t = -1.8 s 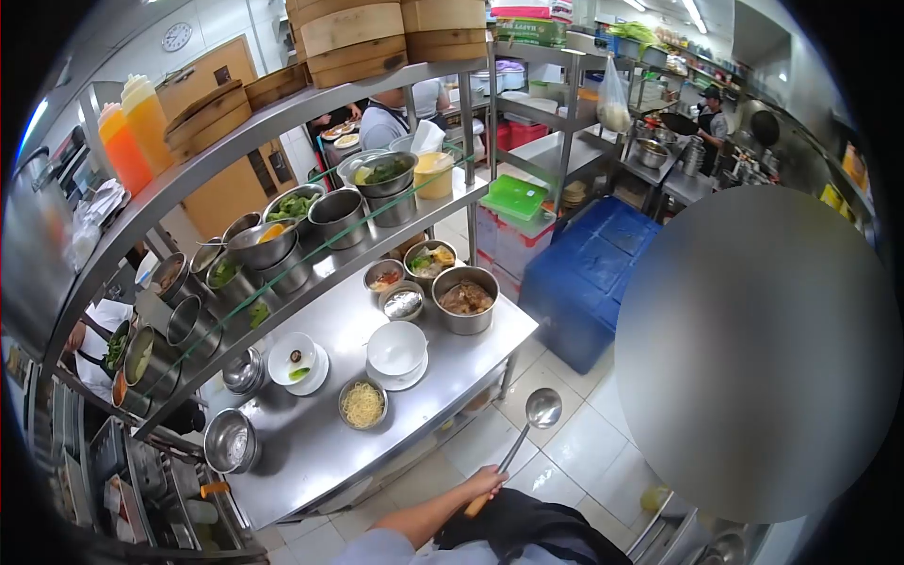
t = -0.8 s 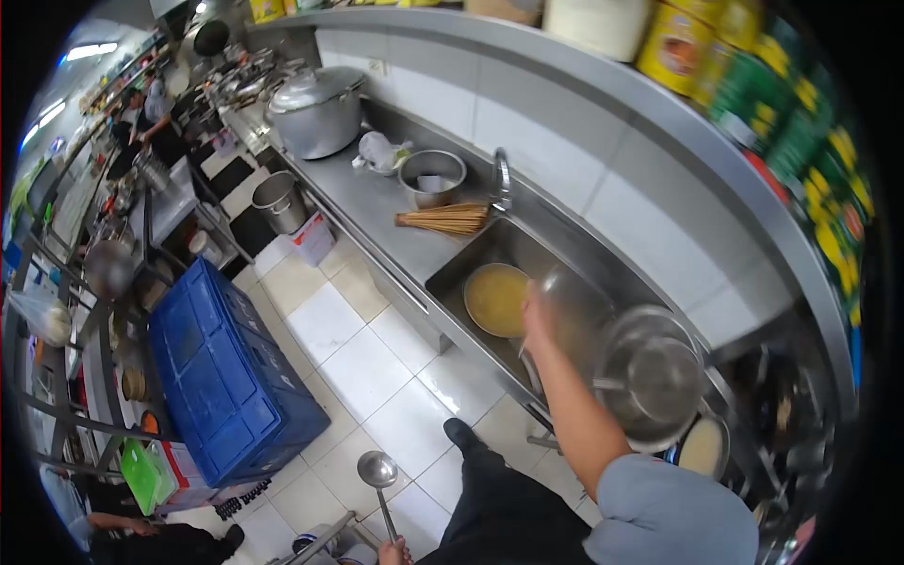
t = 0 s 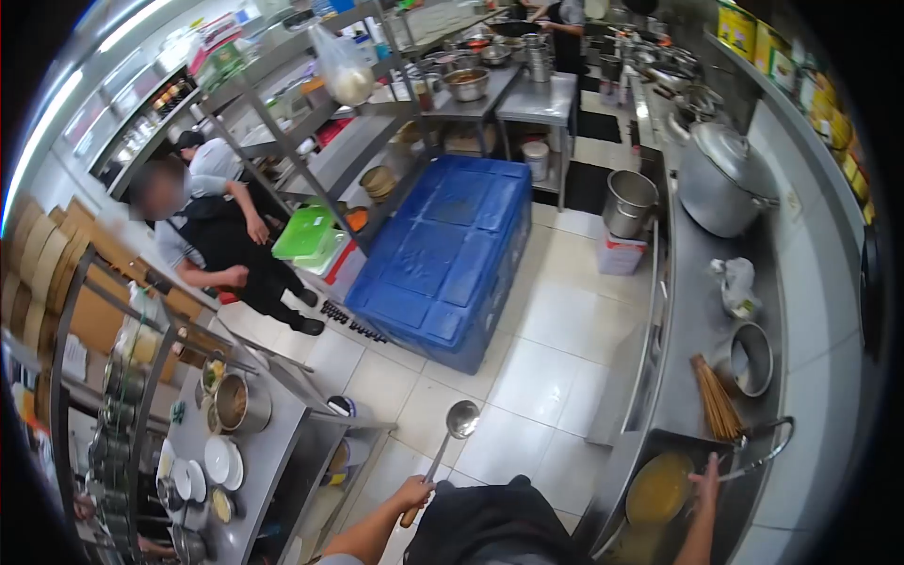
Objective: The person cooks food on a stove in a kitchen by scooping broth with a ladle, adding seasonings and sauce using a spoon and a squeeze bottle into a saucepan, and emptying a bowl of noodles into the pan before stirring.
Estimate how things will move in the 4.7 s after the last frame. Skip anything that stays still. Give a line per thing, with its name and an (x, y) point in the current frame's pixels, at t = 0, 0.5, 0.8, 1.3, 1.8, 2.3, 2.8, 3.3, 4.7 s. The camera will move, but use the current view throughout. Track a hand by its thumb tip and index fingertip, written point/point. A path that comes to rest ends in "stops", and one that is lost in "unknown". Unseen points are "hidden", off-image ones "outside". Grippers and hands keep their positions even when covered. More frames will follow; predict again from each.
steel ladle with wooden handle: (439, 455) (428, 468) (433, 463) (435, 455) (425, 459) (415, 468) outside outside hidden
steel tablespoon: (718, 460) hidden hidden hidden (742, 444) outside outside outside hidden
left hand: (435, 483)/(431, 487) (427, 491)/(422, 498) (431, 485)/(427, 491) (415, 478)/(410, 482) (403, 488)/(398, 492) (387, 499)/(386, 489) outside/(420, 564) outside unknown
right hand: (715, 452)/(708, 453) (700, 474)/(708, 461) (698, 466)/(695, 462) (719, 464)/(715, 477) (738, 454)/(745, 445) outside outside outside unknown

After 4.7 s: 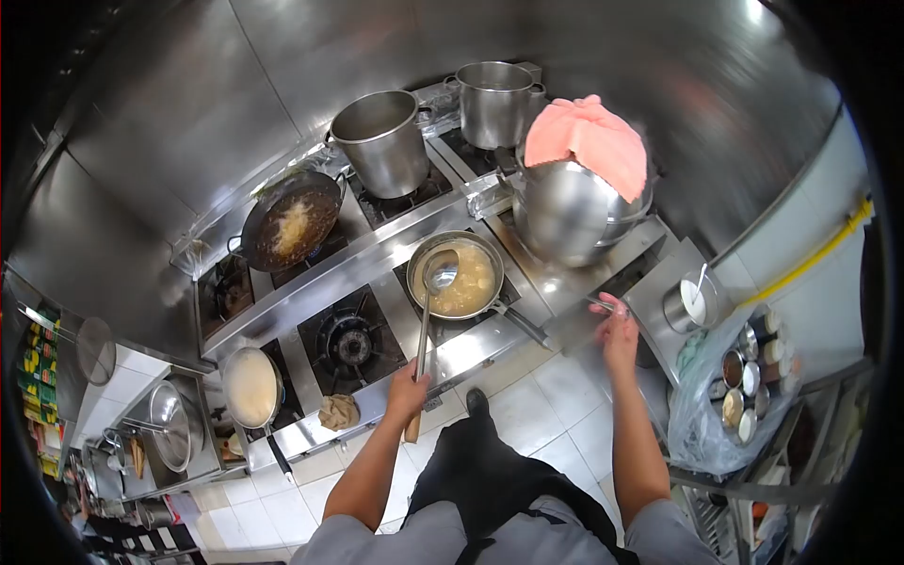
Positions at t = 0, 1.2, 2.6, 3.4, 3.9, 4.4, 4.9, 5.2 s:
steel ladle with wooden handle: (424, 339) (446, 328) (496, 498) (465, 353) (453, 337) (574, 337) (681, 349) (703, 359)
steel tablespoon: (605, 304) (490, 238) (802, 471) (581, 333) (561, 286) (695, 456) (731, 441) (753, 430)
small long-handled seasoning spoon: hidden hidden hidden hidden hidden (732, 419) (751, 400) (763, 388)
left hand: (427, 372)/(425, 359) (481, 372)/(458, 361) (545, 520)/(522, 514) (499, 396)/(483, 385) (484, 402)/(479, 391) (538, 409)/(538, 393) (664, 411)/(653, 396) (696, 410)/(682, 397)
right hand: (622, 302)/(604, 296) (519, 213)/(507, 227) (824, 362)/(805, 424) (591, 297)/(589, 312) (584, 287)/(584, 297) (731, 439)/(727, 445) (758, 435)/(756, 430) (776, 405)/(768, 402)

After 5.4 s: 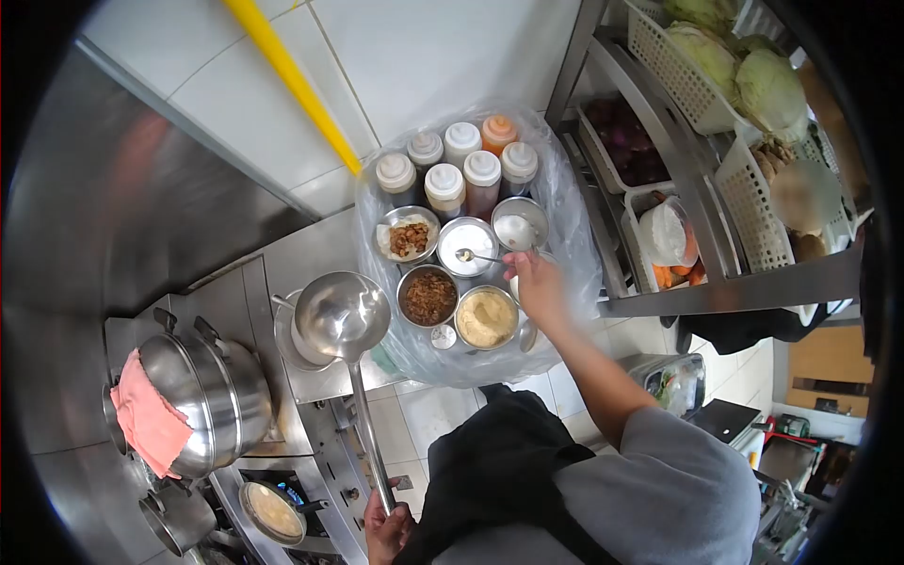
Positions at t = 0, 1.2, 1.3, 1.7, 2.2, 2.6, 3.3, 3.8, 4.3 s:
steel ladle with wooden handle: (363, 417) (413, 404) (418, 400) (432, 410) (464, 424) (379, 490) outside outside outside
steel tablespoon: (530, 329) (591, 360) (587, 359) (599, 364) (592, 376) hidden hidden hidden hidden
small long-handled seasoning spoon: (482, 257) (554, 284) (549, 287) (562, 289) (546, 298) (565, 286) (571, 289) hidden hidden
left hand: (404, 506)/(394, 480) (427, 483)/(421, 458) (429, 484)/(423, 458) (440, 488)/(432, 462) (465, 490)/(459, 461) (413, 523)/(413, 497) (320, 553)/(324, 553) (325, 559)/(328, 557) outside
right hand: (520, 250)/(509, 258) (590, 280)/(578, 286) (586, 280)/(574, 287) (608, 283)/(593, 290) (609, 292)/(592, 298) (607, 285)/(595, 287) (590, 257)/(599, 243) (450, 403)/(457, 375) (292, 555)/(306, 553)

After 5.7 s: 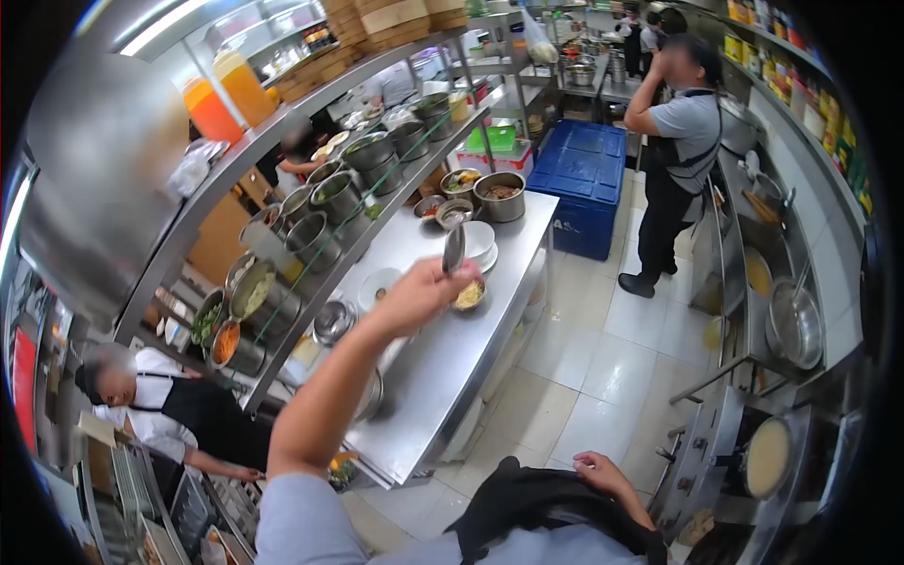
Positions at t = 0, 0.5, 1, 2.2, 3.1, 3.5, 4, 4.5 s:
steel ladle with wooden handle: hidden outside outside outside hidden hidden hidden (758, 435)
steel tablespoon: (453, 258) (582, 344) hidden hidden hidden hidden hidden hidden
left hand: (475, 271)/(480, 284) (589, 359)/(590, 351) (510, 439)/(510, 441) (653, 399)/(654, 404) outside outside outside (705, 462)/(716, 462)
right hand: (575, 461)/(575, 454) (612, 377)/(605, 388) (849, 186)/(851, 191) (591, 505)/(565, 509) outside outside (526, 556)/(524, 549) (669, 529)/(663, 528)

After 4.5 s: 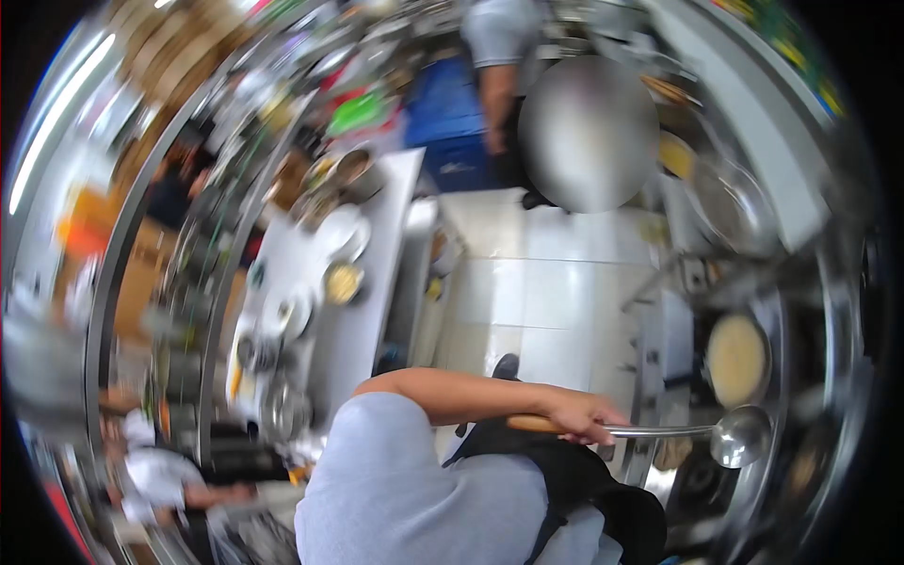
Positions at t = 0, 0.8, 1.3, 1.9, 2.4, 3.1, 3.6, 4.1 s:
steel ladle with wooden handle: (657, 431) (345, 386) (575, 309) (724, 357) (734, 351) (740, 318) (739, 366) (734, 320)
small steel noodle bowl: (342, 282) (343, 286) (578, 391) (615, 543) (634, 492) (627, 486) (619, 502) (634, 499)
left hand: (609, 440)/(633, 432) (381, 424)/(387, 411) (533, 324)/(544, 322) (700, 357)/(702, 352) (698, 342)/(694, 341) (706, 317)/(722, 309) (706, 356)/(704, 358) (697, 313)/(712, 308)
right hand: (608, 495)/(604, 492) (355, 288)/(359, 284) (597, 424)/(603, 420) (594, 561)/(603, 558) (614, 508)/(621, 507) (608, 502)/(614, 502) (599, 515)/(605, 515) (615, 512)/(621, 512)

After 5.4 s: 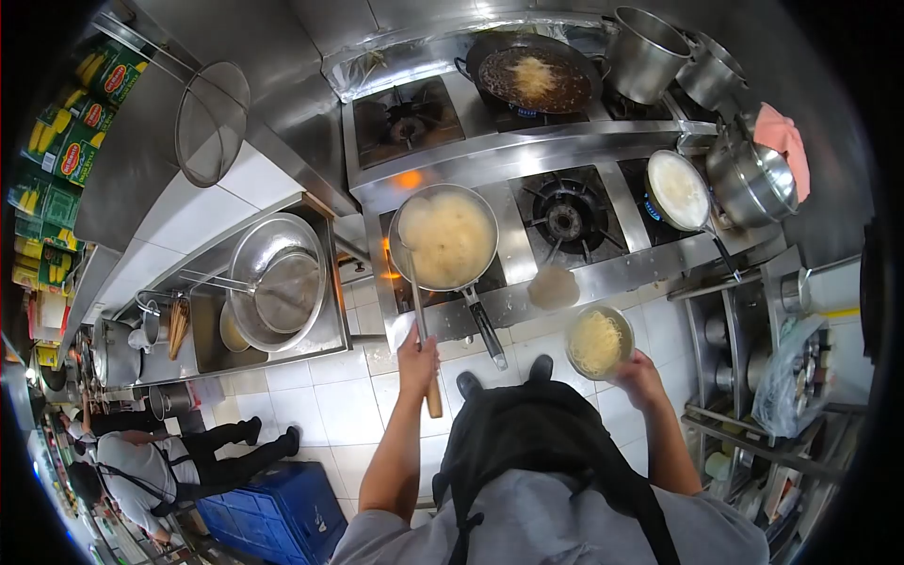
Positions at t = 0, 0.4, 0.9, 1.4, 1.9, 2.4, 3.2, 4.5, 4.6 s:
steel ladle with wooden handle: (418, 304) (439, 308) (409, 320) (439, 304) (406, 316) (391, 311) (414, 307) (406, 345) (405, 348)
small steel noodle bowl: (599, 342) (607, 348) (612, 344) (603, 336) (520, 243) (443, 219) (607, 327) hidden hidden
left hand: (434, 336)/(423, 318) (441, 339)/(444, 332) (422, 360)/(414, 340) (447, 340)/(441, 322) (414, 364)/(395, 336) (389, 375)/(382, 342) (412, 357)/(405, 324) (498, 384)/(496, 369) (418, 384)/(416, 372)
right hand: (617, 362)/(616, 351) (624, 367)/(625, 358) (627, 363)/(630, 356) (622, 356)/(620, 344) (540, 267)/(543, 264) (471, 232)/(465, 230) (615, 350)/(619, 346) outside (558, 557)/(557, 548)

